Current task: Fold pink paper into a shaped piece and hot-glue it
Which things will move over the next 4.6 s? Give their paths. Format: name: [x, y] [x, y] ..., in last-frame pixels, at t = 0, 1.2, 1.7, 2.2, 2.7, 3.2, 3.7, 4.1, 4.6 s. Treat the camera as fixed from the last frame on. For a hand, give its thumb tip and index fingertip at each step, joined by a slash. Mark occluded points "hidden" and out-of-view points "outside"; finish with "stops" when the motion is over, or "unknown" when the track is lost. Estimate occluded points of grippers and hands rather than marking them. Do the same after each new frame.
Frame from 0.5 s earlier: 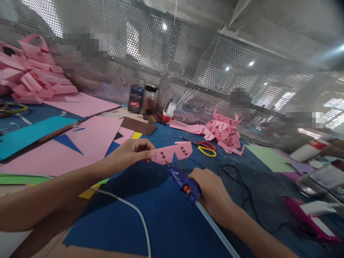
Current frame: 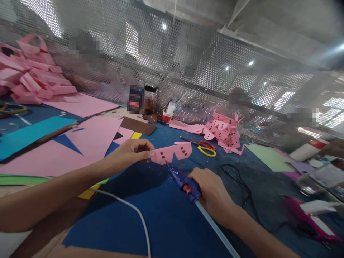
pink paper cutout with square holes: [172, 152] [172, 152] [172, 152] [172, 152] [172, 152] [171, 152] [170, 149] [163, 135] [155, 129]
blue hot glue gun: [184, 182] [184, 183] [184, 183] [184, 183] [184, 183] [186, 181] [193, 171] [200, 163] [201, 166]
left hand: [157, 153]/[153, 155] [157, 154]/[153, 156] [157, 154]/[153, 156] [157, 154]/[153, 156] [156, 154]/[153, 156] [156, 154]/[153, 155] [156, 151]/[152, 153] [149, 141]/[147, 144] [144, 136]/[142, 137]
right hand: [195, 189]/[189, 187] [196, 189]/[191, 188] [195, 188]/[191, 188] [194, 187]/[192, 188] [195, 187]/[192, 188] [192, 186]/[191, 186] [188, 179]/[196, 184] [193, 172]/[195, 175] [198, 173]/[199, 177]

